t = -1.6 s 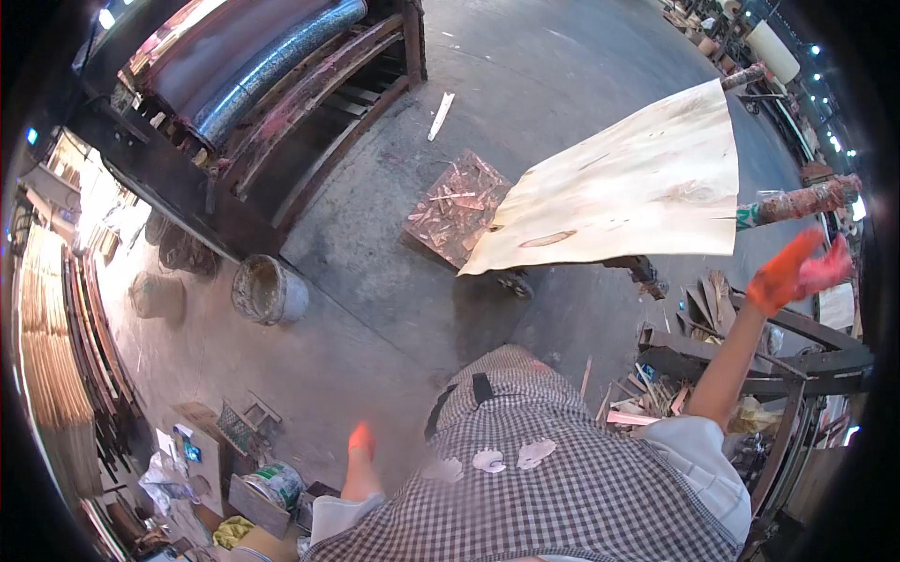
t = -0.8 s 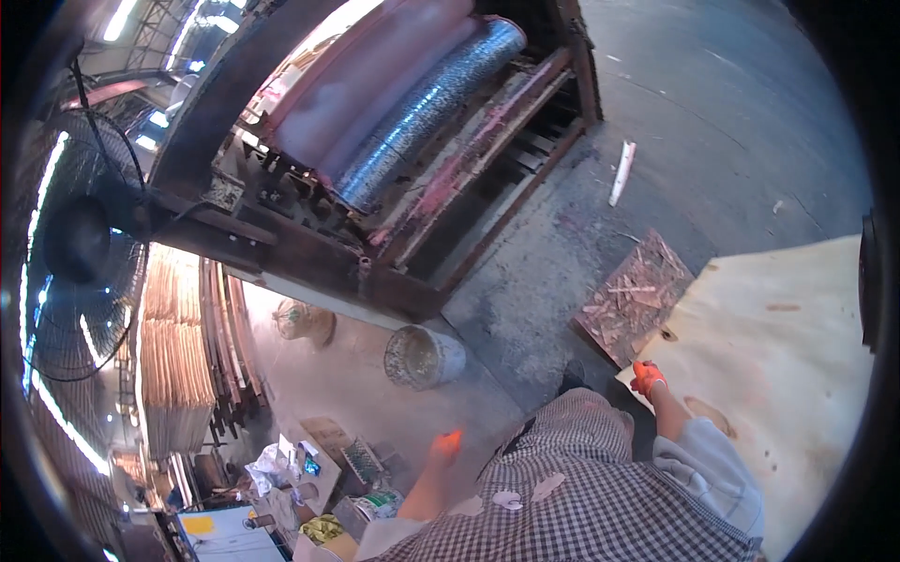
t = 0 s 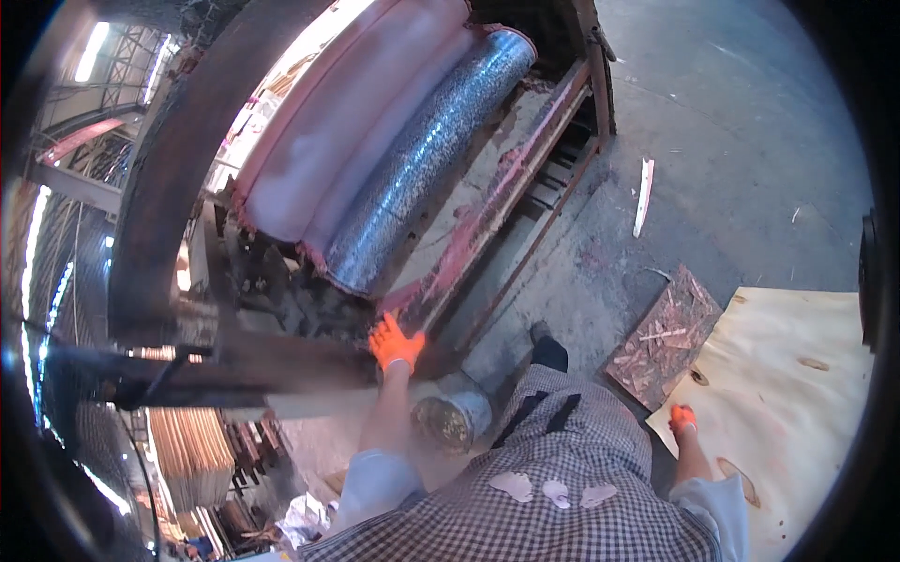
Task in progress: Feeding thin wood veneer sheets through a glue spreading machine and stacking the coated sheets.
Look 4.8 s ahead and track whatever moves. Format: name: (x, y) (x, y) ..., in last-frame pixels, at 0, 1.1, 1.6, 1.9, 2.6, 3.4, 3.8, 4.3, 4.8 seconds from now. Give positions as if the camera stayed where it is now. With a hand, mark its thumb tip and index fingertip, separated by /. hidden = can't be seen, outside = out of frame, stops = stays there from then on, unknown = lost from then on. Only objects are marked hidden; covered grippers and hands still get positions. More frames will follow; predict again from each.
glue scraper with wooden handle: (392, 303) (408, 295) (379, 253) (386, 108) (398, 62) outside outside outside (285, 54)
left hand: (420, 332)/(385, 311) (415, 336)/(409, 299) (378, 266)/(384, 255) (386, 144)/(375, 145) (361, 179)/(349, 197) (396, 214)/(414, 244) (411, 225)/(423, 249) (408, 221)/(422, 245) (417, 224)/(430, 246)
right hand: (674, 406)/(676, 411) (642, 368)/(652, 374) (626, 246)/(630, 251) (474, 126)/(468, 156) (417, 83)/(421, 79) outside outside (361, 2)/(362, 1) (312, 44)/(311, 47)

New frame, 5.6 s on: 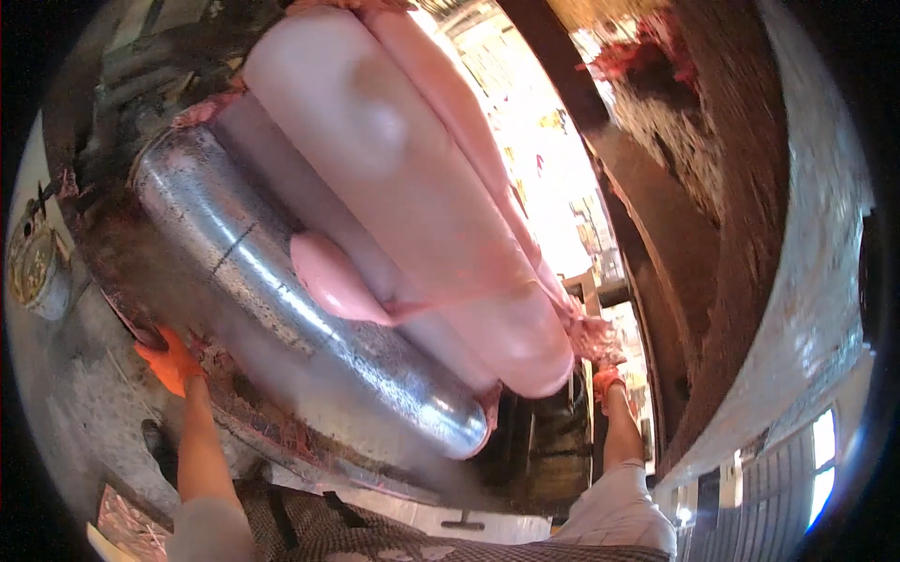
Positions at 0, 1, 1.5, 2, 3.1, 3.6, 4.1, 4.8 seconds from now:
glue scraper with wooden handle: (596, 341) (470, 120) (469, 320) (627, 336) (375, 182) (575, 336) (514, 255) (389, 196)
left hand: (162, 324)/(138, 339) (153, 341)/(129, 350) (155, 343)/(131, 355) (164, 340)/(141, 353) (145, 347)/(124, 363) (151, 348)/(133, 359) (132, 373)/(114, 385) (138, 362)/(120, 371)
right hand: (599, 388)/(596, 375) (446, 166)/(447, 171) (481, 375)/(485, 368) (620, 383)/(625, 380) (396, 281)/(397, 258) (577, 397)/(579, 389) (521, 291)/(518, 292) (402, 290)/(398, 271)

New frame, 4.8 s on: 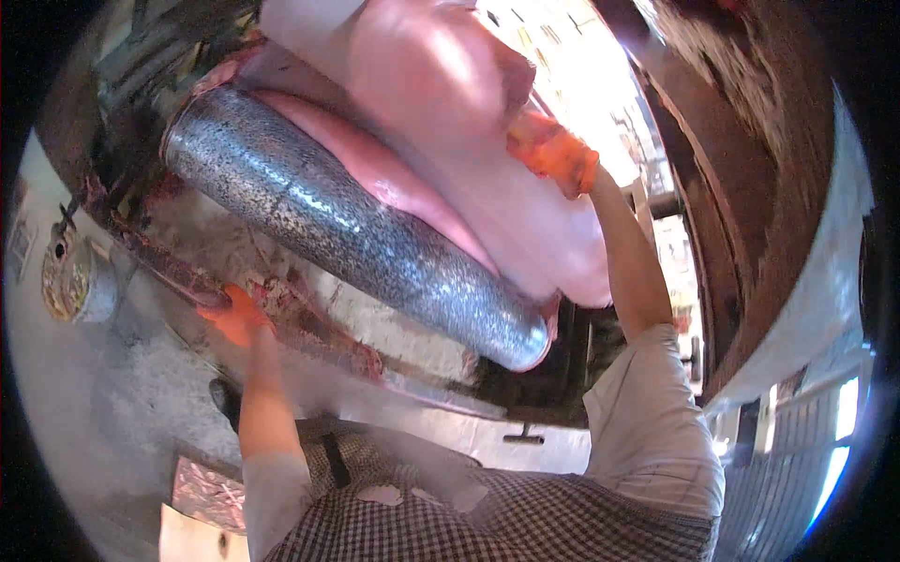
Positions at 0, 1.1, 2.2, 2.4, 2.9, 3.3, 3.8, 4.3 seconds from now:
glue scraper with wooden handle: (503, 81) (450, 347) (506, 310) (516, 320) (516, 357) (323, 221) (231, 324) (323, 247)
left hand: (230, 281)/(204, 301) (118, 427)/(131, 429) (176, 418)/(178, 428) (185, 420)/(182, 415) (137, 407)/(141, 414) (83, 399)/(90, 408) (80, 376)/(87, 394) (70, 388)/(78, 396)
right hand: (521, 156)/(514, 143) (414, 383)/(411, 366) (499, 337)/(504, 327) (510, 345)/(512, 344) (467, 390)/(472, 387) (315, 286)/(326, 273) (283, 357)/(288, 346) (302, 293)/(305, 296)

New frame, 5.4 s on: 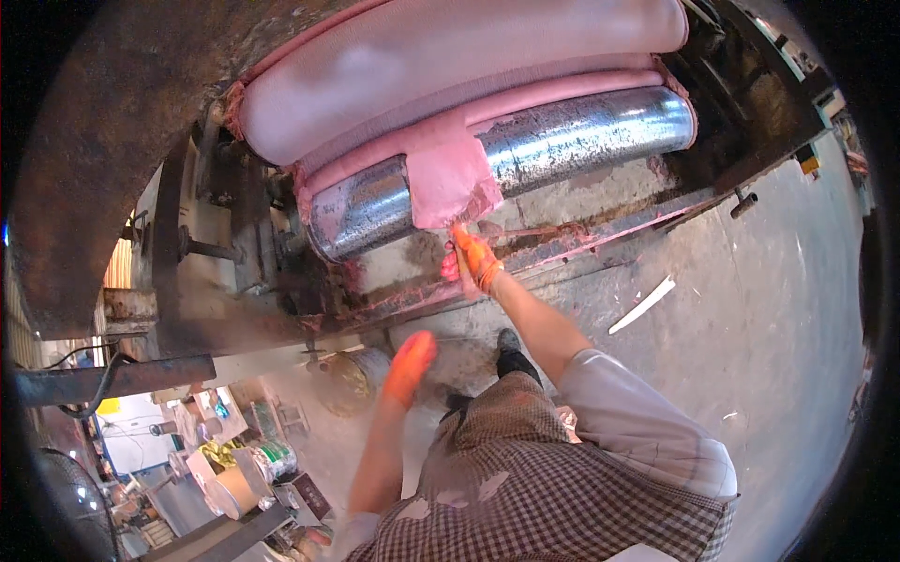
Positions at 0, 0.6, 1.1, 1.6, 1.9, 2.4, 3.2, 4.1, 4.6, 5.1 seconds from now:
glue scraper with wooden handle: (453, 185) (424, 292) (353, 280) (344, 298) (345, 295) (345, 295) (345, 295) (345, 295) (345, 295) hidden
left hand: (422, 337)/(425, 335) (421, 348)/(436, 350) (319, 289)/(346, 276) (355, 283)/(367, 299) (452, 364)/(447, 365) (480, 374)/(474, 367) (556, 453)/(589, 446) (602, 465)/(616, 444) (463, 348)/(454, 339) (483, 330)/(478, 331)
right hand: (457, 227)/(448, 242) (419, 328)/(421, 295) (474, 420)/(509, 403) (528, 531)/(543, 543) outside outside (587, 443)/(585, 411) outside (470, 512)/(472, 513) (523, 500)/(524, 495)

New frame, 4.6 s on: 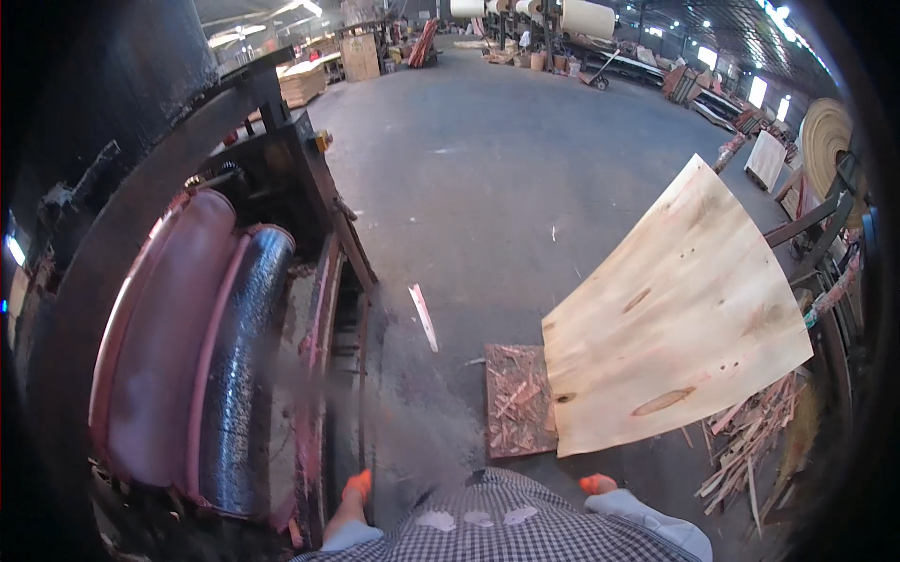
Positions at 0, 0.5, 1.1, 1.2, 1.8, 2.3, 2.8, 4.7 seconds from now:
pink glue-coated veneer sheet: hidden hidden hidden hidden (300, 360) (300, 360) (278, 372) (673, 340)
left hand: (383, 463)/(380, 471) (389, 450)/(392, 455) (381, 447)/(376, 451) (378, 455)/(375, 458) (391, 494)/(388, 498) (321, 502)/(333, 505) (274, 479)/(289, 478) (292, 485)/(273, 490)
right hand: (585, 491)/(590, 489) (549, 437)/(554, 437) (573, 487)/(581, 485) (575, 492)/(580, 490) (553, 460)/(553, 460) (555, 447)/(557, 451) (498, 441)/(503, 438) (685, 364)/(687, 370)

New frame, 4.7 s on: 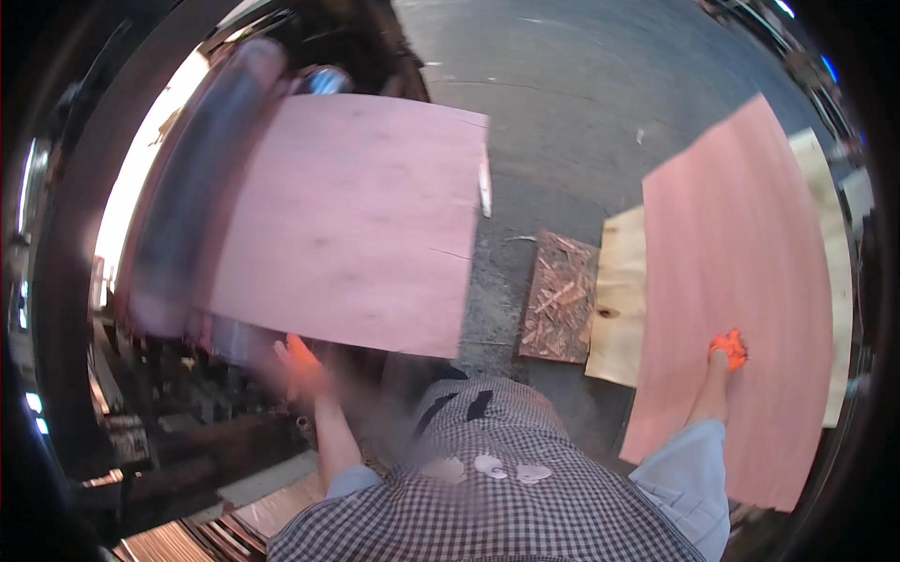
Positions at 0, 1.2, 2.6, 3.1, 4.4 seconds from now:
pink glue-coated veneer sheet: (731, 302) (711, 378) stops
pink glue-coated veneer sheet: (352, 225) (608, 143) (731, 321) (731, 321) hidden
pink glue-coated veneer sheet: hidden (354, 208) (331, 230) (471, 97) (752, 292)
left hand: (294, 338)/(278, 341) (665, 316)/(675, 280) (291, 329)/(307, 320) (563, 227)/(553, 223) (300, 338)/(298, 337)
right hand: (729, 333)/(729, 340) (549, 325)/(554, 325) (469, 329)/(484, 312) (540, 320)/(555, 318) (480, 322)/(496, 312)

